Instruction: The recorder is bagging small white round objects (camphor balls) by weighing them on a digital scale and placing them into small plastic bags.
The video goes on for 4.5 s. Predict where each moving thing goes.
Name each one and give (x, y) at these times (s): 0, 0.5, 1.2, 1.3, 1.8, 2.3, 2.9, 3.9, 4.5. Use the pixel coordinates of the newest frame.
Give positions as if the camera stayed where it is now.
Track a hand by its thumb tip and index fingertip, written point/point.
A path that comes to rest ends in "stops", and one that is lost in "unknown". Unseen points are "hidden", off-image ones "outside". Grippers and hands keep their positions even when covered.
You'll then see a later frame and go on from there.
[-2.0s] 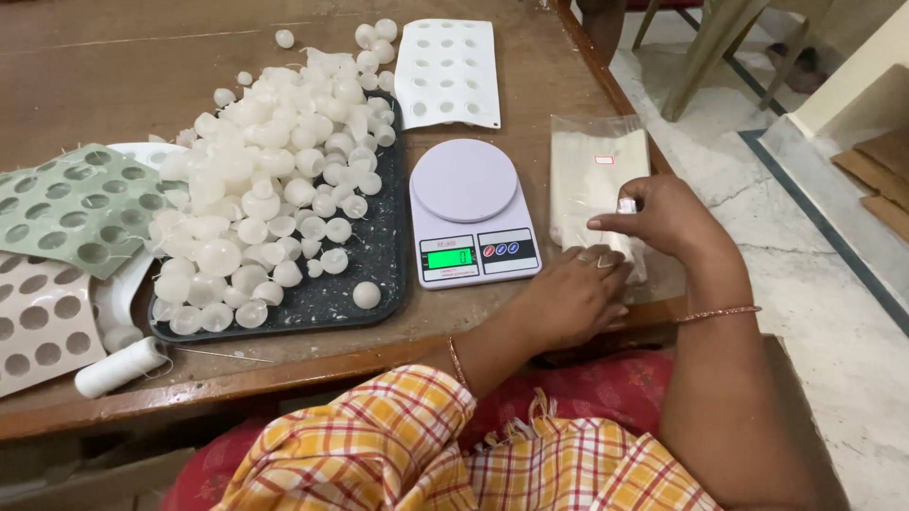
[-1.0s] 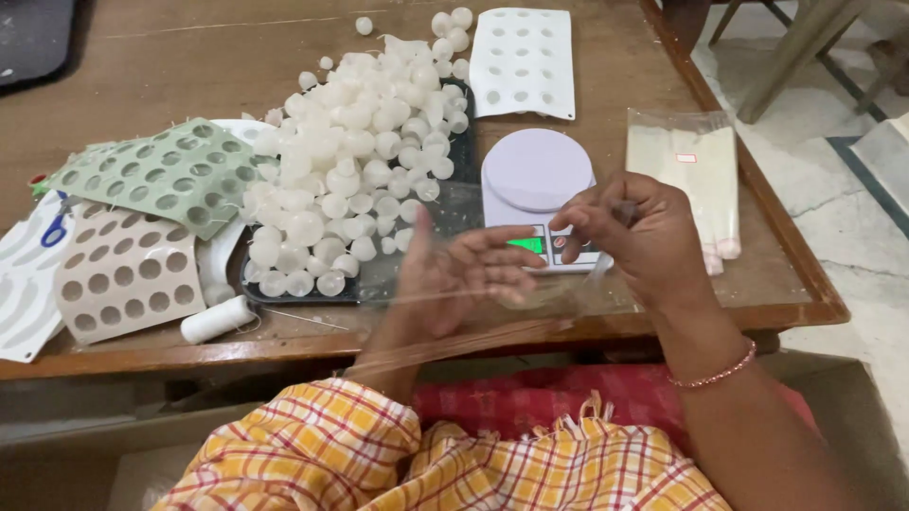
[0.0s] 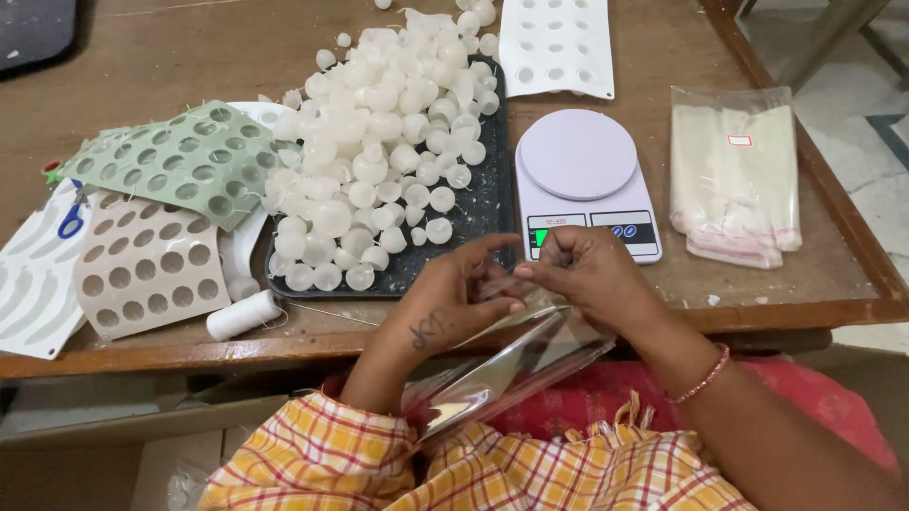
clear plastic bag: (504, 355) (493, 334) (490, 343) (482, 346) (467, 354) (493, 364) (501, 366) (512, 367) (512, 367)
white camphor ball: (459, 176) (459, 176) (459, 176) (459, 176) (459, 176) (459, 176) (453, 186) hidden (553, 167)
white camphor ball: (473, 152) (473, 152) (473, 152) (473, 152) (473, 152) (473, 152) hidden (476, 159) (562, 116)
left hand: (522, 305)/(506, 235) (504, 273)/(512, 222) (491, 311)/(498, 295) (477, 317)/(489, 300) (472, 328)/(482, 312) (498, 345)/(506, 340) (502, 347)/(513, 340) (514, 349)/(525, 342) (516, 346)/(526, 338)
right hand: (523, 271)/(549, 279) (540, 273)/(525, 288) (537, 279)/(538, 305) (536, 284)/(532, 307) (484, 281)/(482, 263) (565, 165)/(576, 137) (466, 205)/(454, 183) (496, 175)/(487, 152) (555, 140)/(562, 110)

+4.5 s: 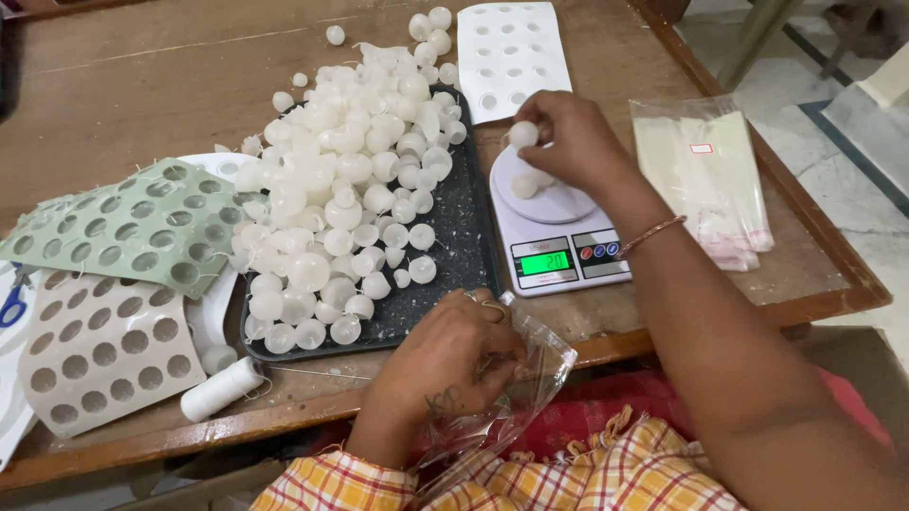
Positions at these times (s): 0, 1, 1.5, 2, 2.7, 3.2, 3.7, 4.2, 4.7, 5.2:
white camphor ball: (523, 135) (561, 160) stops
white camphor ball: (422, 236) (434, 221) (566, 181) (574, 183) (574, 183) (574, 183) (574, 183) (574, 183) (574, 183) (624, 176)
white camphor ball: (422, 270) (422, 270) (422, 270) (422, 270) (556, 207) (563, 211) (543, 204) stops
right hand: (518, 157)/(520, 127) (437, 237)/(425, 217) (566, 200)/(577, 170) (436, 288)/(412, 260) (572, 194)/(564, 185) (563, 229)/(552, 199) (541, 220)/(549, 197) (581, 211)/(590, 202) (669, 191)/(671, 170) (617, 193)/(625, 164)

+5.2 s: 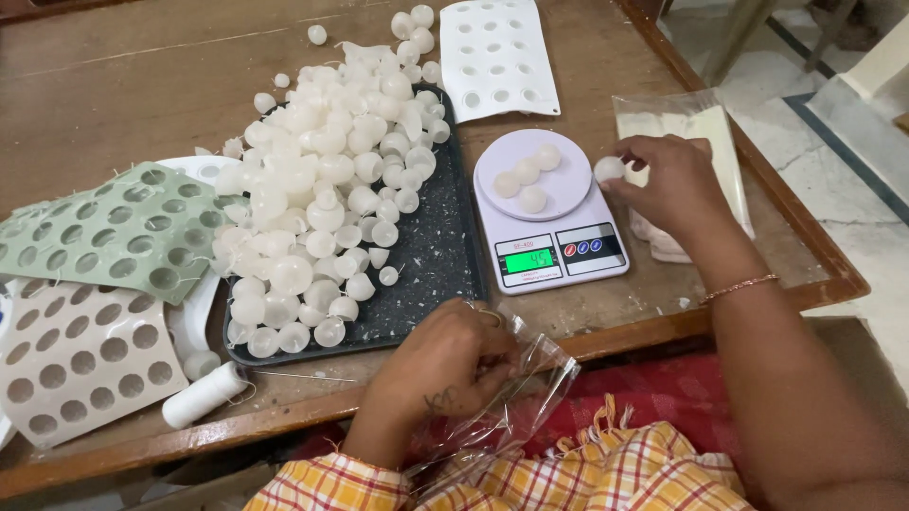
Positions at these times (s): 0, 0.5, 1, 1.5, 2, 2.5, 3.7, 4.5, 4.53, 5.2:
white camphor ball: (609, 170) (566, 173) stops
white camphor ball: hidden hidden hidden hidden hidden hidden (412, 178) (418, 178) (427, 163) (499, 135)
right hand: (605, 187)/(613, 158) (584, 193)/(571, 182) (617, 220)/(605, 236) (601, 205)/(564, 186) (610, 178)/(607, 190) (581, 236)/(552, 234) (487, 272)/(471, 260) (423, 190)/(413, 169) (433, 175)/(420, 153) (500, 155)/(492, 129)

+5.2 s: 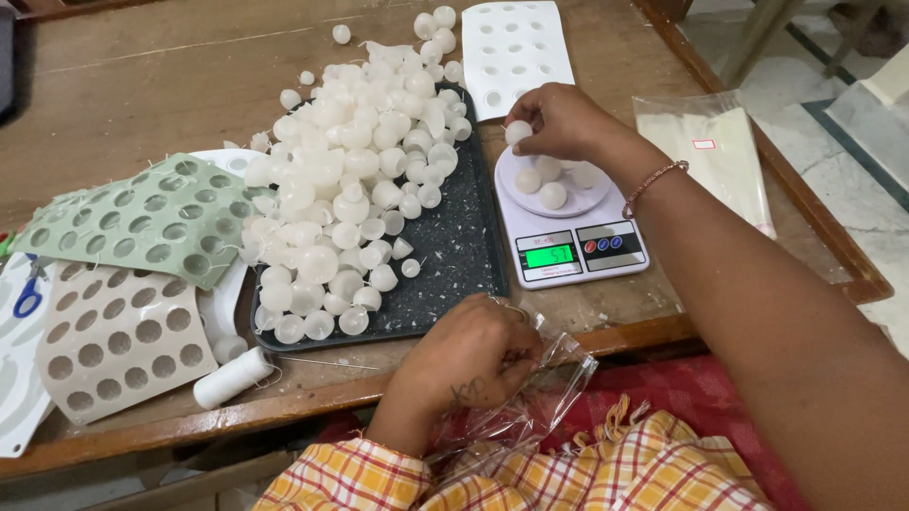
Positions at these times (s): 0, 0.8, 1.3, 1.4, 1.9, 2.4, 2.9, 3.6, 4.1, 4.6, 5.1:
white camphor ball: (518, 135) (521, 146) (523, 155) stops
white camphor ball: (429, 196) (429, 196) (428, 204) (428, 206) (438, 203) (545, 131) (545, 147) stops
white camphor ball: (411, 206) (411, 206) (411, 206) (411, 206) (411, 206) (411, 206) (411, 206) (411, 206) (411, 206) (407, 204) (454, 188)
right hand: (518, 156)/(511, 129) (482, 162)/(467, 147) (434, 222)/(424, 196) (434, 223)/(425, 199) (445, 223)/(433, 194) (538, 150)/(547, 122) (535, 122)/(556, 126) (544, 114)/(551, 115) (457, 199)/(445, 177) (412, 213)/(400, 195) (452, 198)/(453, 172)

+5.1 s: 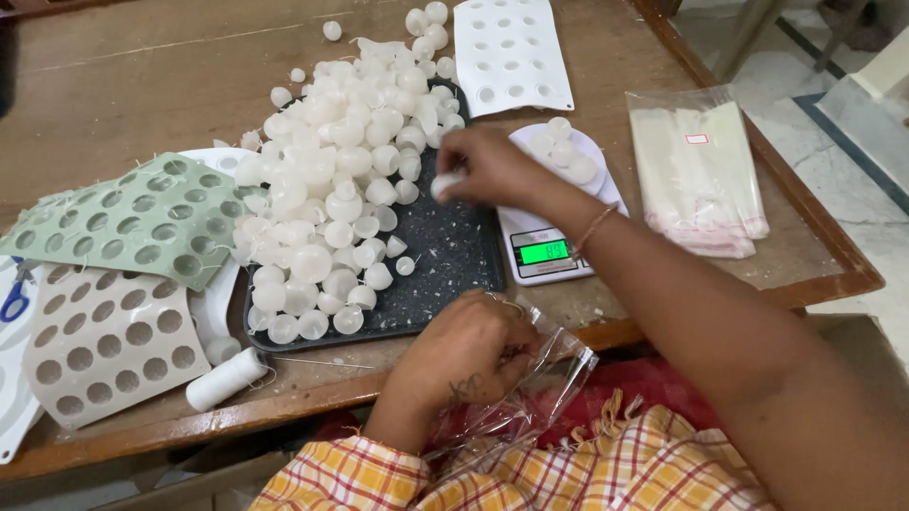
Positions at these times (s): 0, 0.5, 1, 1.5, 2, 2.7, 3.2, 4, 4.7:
clear plastic bag: (524, 389) (523, 388) (524, 387) (524, 387) (524, 388) (523, 380) (503, 369) (486, 365) (487, 373)
white camphor ball: (542, 192) (542, 192) (542, 192) (542, 192) (542, 192) (542, 192) (542, 192) (539, 197) (494, 301)
white camphor ball: (446, 186) (583, 136) (589, 162) stops
small white camphor piece: hidden hidden hidden (652, 130) (642, 116) (406, 257) stops
left hand: (518, 362)/(527, 354) (518, 361)/(526, 356) (516, 359)/(527, 354) (518, 367)/(525, 362) (517, 368)/(522, 366) (516, 355)/(517, 348) (493, 334)/(496, 323) (482, 331)/(487, 322) (479, 322)/(480, 313)
right hand: (444, 196)/(445, 170) (582, 144)/(585, 127) (595, 135)/(590, 135) (650, 100)/(634, 103) (642, 115)/(638, 96) (494, 231)/(478, 199) (512, 312)/(506, 287) (529, 214)/(552, 190) (504, 310)/(487, 296)

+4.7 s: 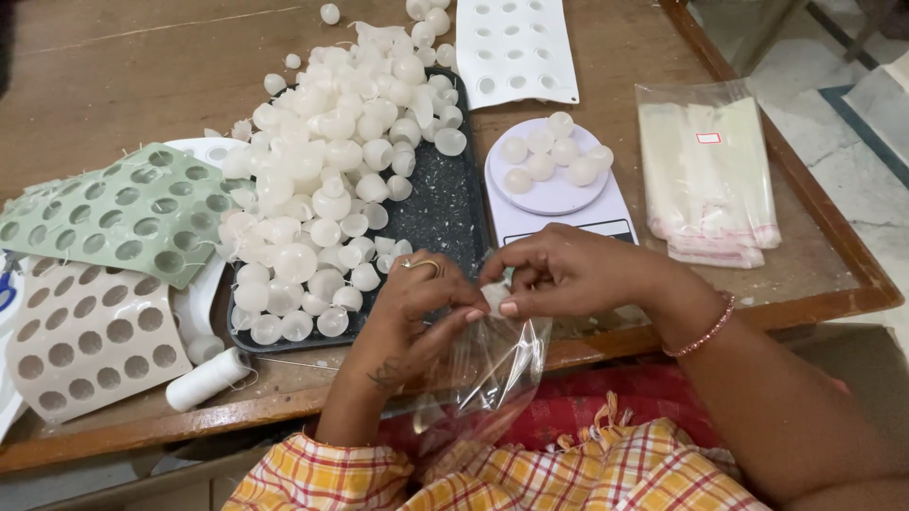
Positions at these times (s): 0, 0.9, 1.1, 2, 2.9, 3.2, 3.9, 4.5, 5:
white camphor ball: (564, 150) (564, 150) (564, 150) (564, 150) (564, 150) (564, 150) (565, 162) (473, 259) (488, 274)
white camphor ball: (581, 170) (580, 171) (582, 173) (479, 415) (489, 415) (487, 416) (493, 417) stops
white camphor ball: (496, 297) (435, 413) (437, 414) (446, 410) (455, 409) stops
white camphor ball: (599, 158) (599, 158) (599, 158) (594, 160) (486, 265) (495, 348) (476, 403) stops
right hand: (506, 306)/(490, 291) (582, 188)/(582, 154) (580, 193)/(583, 157) (597, 172)/(611, 138) (502, 288)/(487, 250) (498, 297)/(490, 289) (568, 181)/(563, 143) (490, 281)/(474, 241) (508, 296)/(483, 265)

